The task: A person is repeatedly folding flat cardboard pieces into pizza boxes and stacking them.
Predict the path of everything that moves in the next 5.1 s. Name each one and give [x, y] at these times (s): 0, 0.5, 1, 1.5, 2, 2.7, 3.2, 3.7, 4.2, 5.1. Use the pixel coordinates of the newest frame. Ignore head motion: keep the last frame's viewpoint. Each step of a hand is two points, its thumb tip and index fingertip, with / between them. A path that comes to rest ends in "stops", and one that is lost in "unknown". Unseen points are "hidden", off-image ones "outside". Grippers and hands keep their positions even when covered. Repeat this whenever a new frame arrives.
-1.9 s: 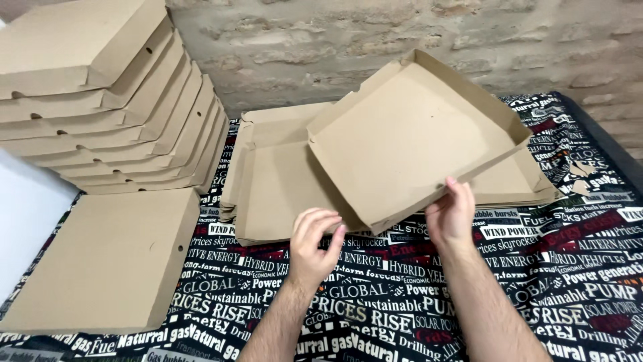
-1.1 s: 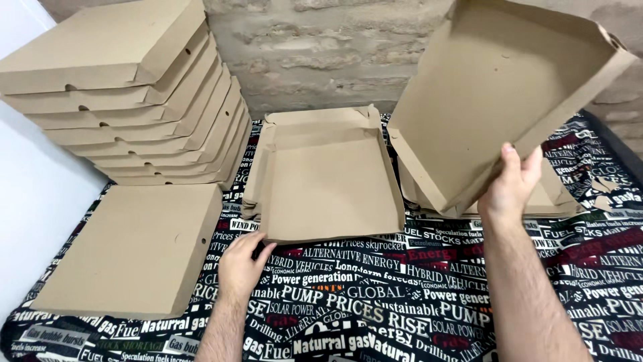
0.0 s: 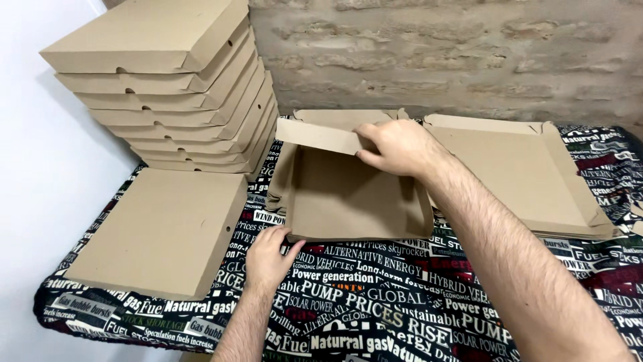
cardboard pizza box lid: [347, 141] [340, 163] [350, 182] [355, 185] [357, 183] [356, 184] [348, 186] [328, 199] [165, 247] [160, 225]
left hand: [301, 243]/[290, 231] [301, 242]/[289, 231] [300, 244]/[272, 210] [298, 248]/[288, 218] [297, 247]/[285, 216] [295, 238]/[284, 216] [298, 220]/[273, 217] [299, 238]/[276, 233] [101, 312]/[89, 322] [95, 270]/[56, 297]
right hand: [362, 155]/[362, 136] [349, 174]/[352, 159] [352, 230]/[347, 216] [358, 243]/[351, 218] [433, 247]/[430, 226] [433, 211]/[432, 220] [417, 225]/[419, 231] [412, 235]/[409, 242] [402, 245]/[403, 250] [403, 246]/[405, 252]

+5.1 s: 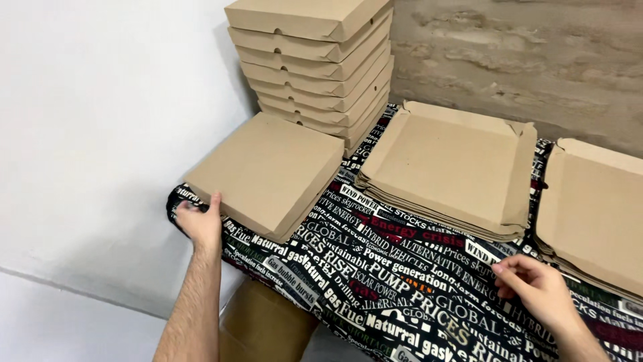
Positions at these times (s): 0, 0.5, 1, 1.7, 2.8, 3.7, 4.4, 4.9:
cardboard pizza box base: [451, 166] [449, 163] [449, 158] [532, 212] [566, 212] [534, 251] [526, 224] [552, 216]
left hand: [216, 192]/[186, 203] [432, 223]/[434, 210] [446, 200]/[446, 201] [579, 278]/[610, 268] [471, 244]/[469, 240] [417, 207]/[405, 212] [421, 207]/[412, 203] [472, 265]/[461, 226]
right hand: [495, 270]/[494, 276] [485, 278]/[487, 277] [491, 276]/[492, 275] [561, 250]/[542, 246] [604, 261]/[595, 260] outside outside/[599, 216] [594, 267]/[578, 253]

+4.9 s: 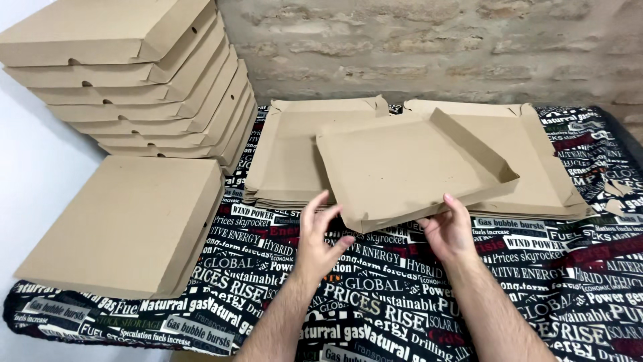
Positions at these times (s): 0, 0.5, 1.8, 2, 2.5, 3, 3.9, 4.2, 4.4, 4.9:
cardboard pizza box base: [412, 169] [413, 170] [394, 201] [396, 191] [391, 173] [397, 170] [378, 166] [340, 163] [327, 165] [329, 166]
cardboard pizza box lid: [512, 149] [512, 149] [512, 149] [512, 149] [512, 149] [512, 149] [512, 149] [512, 149] [485, 158] [487, 158]
left hand: [356, 240]/[341, 207] [357, 230]/[353, 226] [291, 203]/[305, 201] [298, 202]/[307, 196] [333, 215]/[317, 194] [360, 243]/[338, 220] [365, 241]/[360, 234] [312, 229]/[313, 223] [287, 226]/[283, 219] [317, 222]/[317, 221]
right hand: [448, 200]/[437, 192] [448, 199]/[437, 191] [505, 185]/[468, 178] [514, 186]/[469, 174] [432, 192]/[436, 202] [441, 192]/[441, 198] [412, 198]/[413, 194] [432, 194]/[446, 184] [439, 221]/[450, 197] [461, 209]/[460, 203]

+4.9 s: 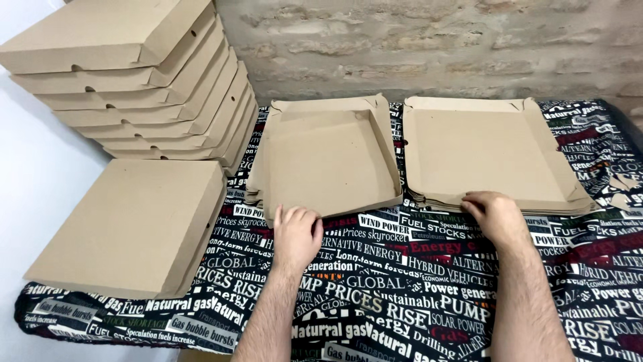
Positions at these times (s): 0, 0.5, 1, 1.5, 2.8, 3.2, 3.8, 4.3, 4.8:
cardboard pizza box base: [329, 164] [317, 171] stops
cardboard pizza box lid: [484, 152] [489, 150] [502, 167] [500, 166] [519, 155] [521, 163] [476, 181] [468, 155] [515, 148]
left hand: [320, 220]/[319, 220] [330, 224]/[323, 210] [420, 194]/[414, 176] [429, 190]/[430, 182] [428, 177]/[421, 171] [419, 184]/[412, 175] [359, 189]/[358, 183] [391, 192]/[391, 164] [437, 223]/[433, 219]
right hand: [464, 205]/[464, 199] [477, 182]/[481, 182] [483, 183]/[481, 193] [477, 185]/[478, 191] [492, 182]/[478, 191] [583, 182]/[552, 158] [579, 184]/[541, 172] [551, 179]/[527, 152] [534, 175]/[535, 174]

